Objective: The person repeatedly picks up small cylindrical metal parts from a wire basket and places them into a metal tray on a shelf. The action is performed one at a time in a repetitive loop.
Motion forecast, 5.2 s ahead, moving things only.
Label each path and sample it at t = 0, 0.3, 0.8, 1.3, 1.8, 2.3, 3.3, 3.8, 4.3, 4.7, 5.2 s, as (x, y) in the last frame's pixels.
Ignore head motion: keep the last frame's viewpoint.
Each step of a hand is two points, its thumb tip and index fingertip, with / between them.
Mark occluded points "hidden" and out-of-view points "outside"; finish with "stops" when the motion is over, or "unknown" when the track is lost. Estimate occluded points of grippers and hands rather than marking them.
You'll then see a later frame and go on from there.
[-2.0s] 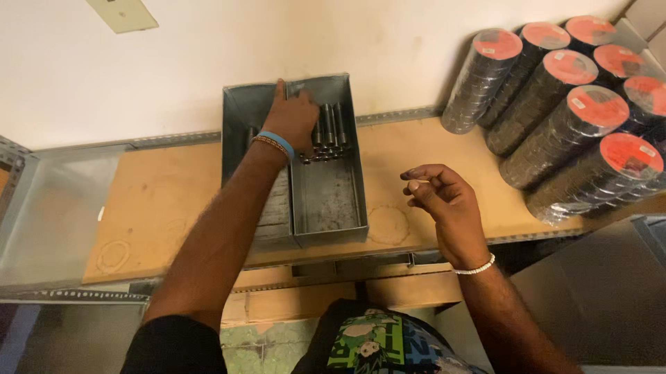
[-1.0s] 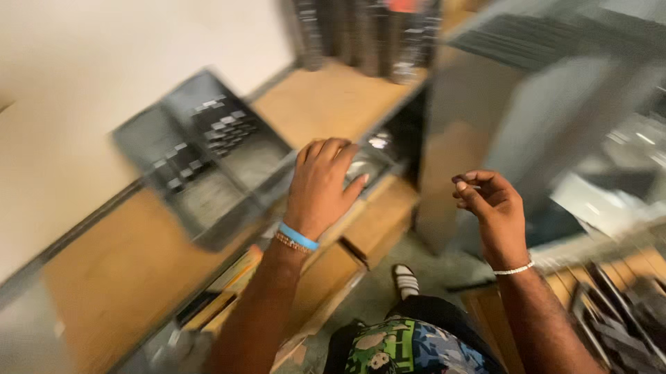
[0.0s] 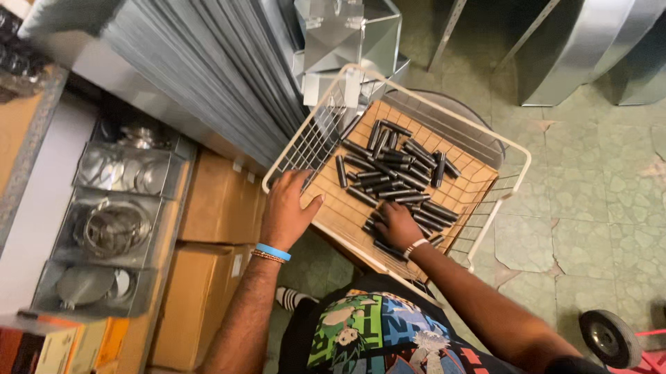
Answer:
dark threaded metal pipe: hidden hidden (368, 176) (161, 207) outside hidden hidden hidden hidden hidden hidden
dark threaded metal pipe: hidden hidden hidden hidden hidden hidden hidden hidden hidden (375, 212) (314, 175)
left hand: (320, 200)/(310, 171) (300, 215)/(288, 189) (207, 239)/(191, 216) (116, 285)/(38, 223) outside outside (86, 239)/(76, 218) (270, 232)/(265, 213) (307, 251)/(300, 237) (169, 248)/(226, 204) (11, 311)/(94, 226)
right hand: (375, 225)/(381, 209) (361, 209)/(362, 194) (382, 192)/(383, 190) (158, 211)/(168, 205) outside outside (229, 179)/(240, 164) (381, 210)/(392, 201) (373, 216)/(380, 200) (371, 221)/(377, 206) (326, 162)/(328, 148)

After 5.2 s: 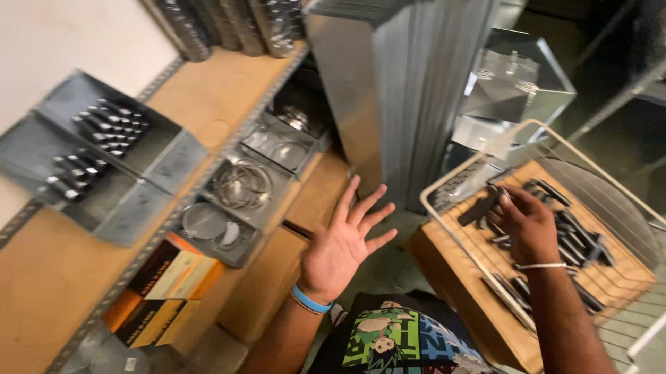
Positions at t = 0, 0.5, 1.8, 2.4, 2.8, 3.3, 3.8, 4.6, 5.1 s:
dark threaded metal pipe: (480, 208) (290, 214) hidden hidden hidden hidden hidden hidden hidden
dark threaded metal pipe: hidden hidden hidden hidden hidden (481, 266) (508, 242) (328, 237) (152, 130)
left hand: (306, 218)/(356, 177) (307, 248)/(268, 176) (96, 154)/(79, 149) (335, 180)/(346, 175) (447, 229)/(447, 232) (504, 267)/(490, 262) (447, 257)/(435, 253) (341, 264)/(317, 206) (186, 142)/(121, 100)
right hand: (503, 200)/(505, 189) (294, 187)/(286, 188) (252, 93)/(231, 121) (451, 166)/(407, 174) (528, 252)/(534, 242) (478, 276)/(489, 269) (495, 250)/(501, 246) (322, 226)/(316, 228) (263, 155)/(254, 159)

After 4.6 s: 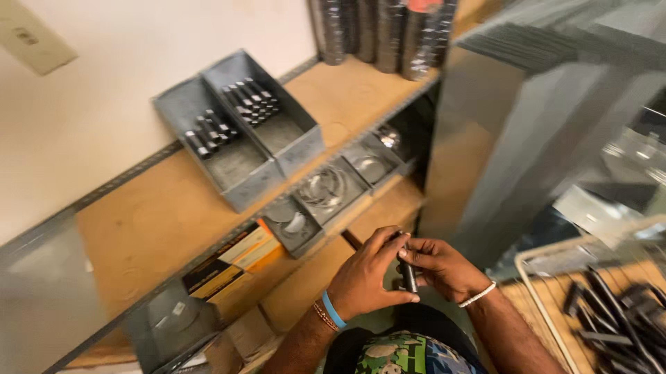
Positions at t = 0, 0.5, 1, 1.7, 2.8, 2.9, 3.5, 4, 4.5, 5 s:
dark threaded metal pipe: (407, 268) (285, 121) (256, 96) hidden hidden hidden hidden hidden hidden hidden
dark threaded metal pipe: hidden hidden hidden hidden hidden hidden (572, 357) (548, 337) (419, 305) (323, 212)
left hand: (414, 301)/(408, 235) (308, 139)/(271, 89) (270, 110)/(253, 97) (354, 149)/(339, 125) (501, 350)/(498, 320) (505, 357)/(500, 328) outside/(520, 366) outside/(543, 326) (431, 359)/(429, 279) (325, 244)/(313, 182)
right hand: (401, 255)/(394, 255) (367, 170)/(355, 170) (381, 132)/(370, 136) (391, 146)/(381, 156) (564, 344)/(574, 332) (558, 356)/(561, 347) (571, 362)/(572, 370) (560, 335)/(553, 321) (422, 290)/(407, 284) (331, 219)/(325, 209)

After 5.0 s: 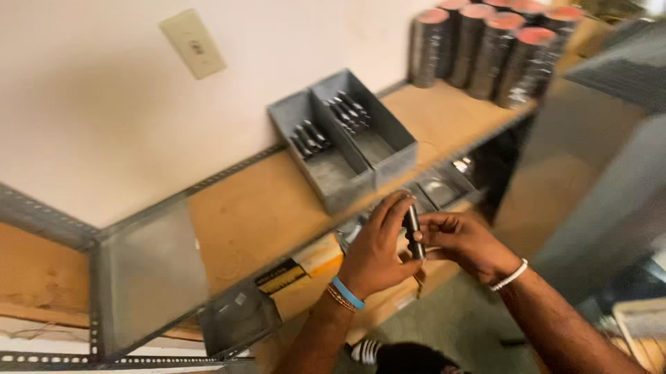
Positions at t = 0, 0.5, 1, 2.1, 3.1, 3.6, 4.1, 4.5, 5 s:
dark threaded metal pipe: (413, 229) (361, 107) hidden hidden hidden hidden hidden hidden hidden
dark threaded metal pipe: outside outside outside outside outside (496, 214) (374, 119) (346, 99) hidden
left hand: (416, 259)/(416, 198) (345, 172)/(316, 133) (352, 182)/(324, 151) (540, 214)/(524, 188) (616, 223)/(611, 187) (509, 249)/(504, 184) (389, 142)/(373, 97) (359, 116)/(343, 89) (366, 112)/(359, 89)
right hand: (417, 236)/(408, 226) (352, 114)/(358, 109) (344, 108)/(350, 110) (612, 263)/(617, 252) outside (493, 219)/(484, 207) (449, 160)/(437, 155) (448, 146)/(438, 145) (463, 145)/(455, 143)

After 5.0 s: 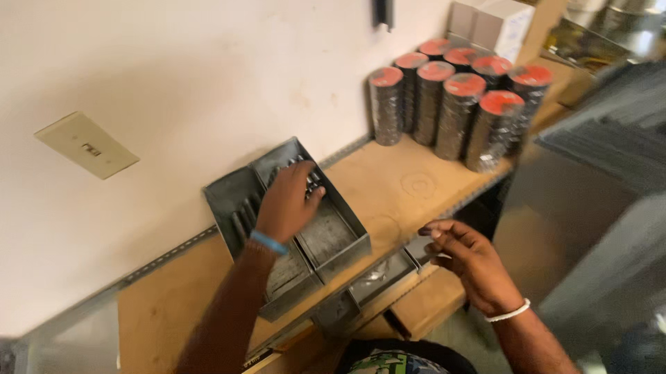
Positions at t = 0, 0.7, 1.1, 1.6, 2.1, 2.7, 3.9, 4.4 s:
dark threaded metal pipe: hidden hidden hidden hidden outside outside (264, 196) hidden
left hand: (322, 192)/(314, 166) (530, 373)/(547, 337) outside outside outside outside (270, 212)/(260, 191) (341, 252)/(330, 224)
right hand: (435, 237)/(426, 231) outside outside outside outside outside (414, 215)/(409, 214) (419, 233)/(414, 228)

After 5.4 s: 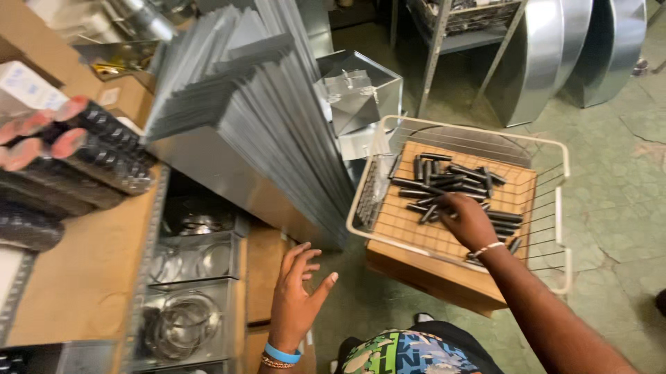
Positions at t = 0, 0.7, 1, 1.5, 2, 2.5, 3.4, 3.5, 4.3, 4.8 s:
dark threaded metal pipe: hidden (410, 209) (418, 188) (288, 317) (180, 345) outside hidden hidden hidden hidden
left hand: (333, 275)/(322, 255) (373, 271)/(354, 257) (320, 286)/(289, 268) (313, 351)/(266, 298) (195, 365)/(133, 315) outside (68, 331)/(6, 319) (139, 304)/(73, 281) (338, 234)/(313, 210) (402, 251)/(375, 231)
right hand: (441, 212)/(436, 203) (416, 228)/(410, 227) (412, 198)/(408, 183) (288, 297)/(270, 280) (182, 320)/(165, 315) (104, 263)/(99, 270) (166, 233)/(165, 235) (205, 224)/(206, 220) (481, 208)/(479, 193) (465, 239)/(468, 227)

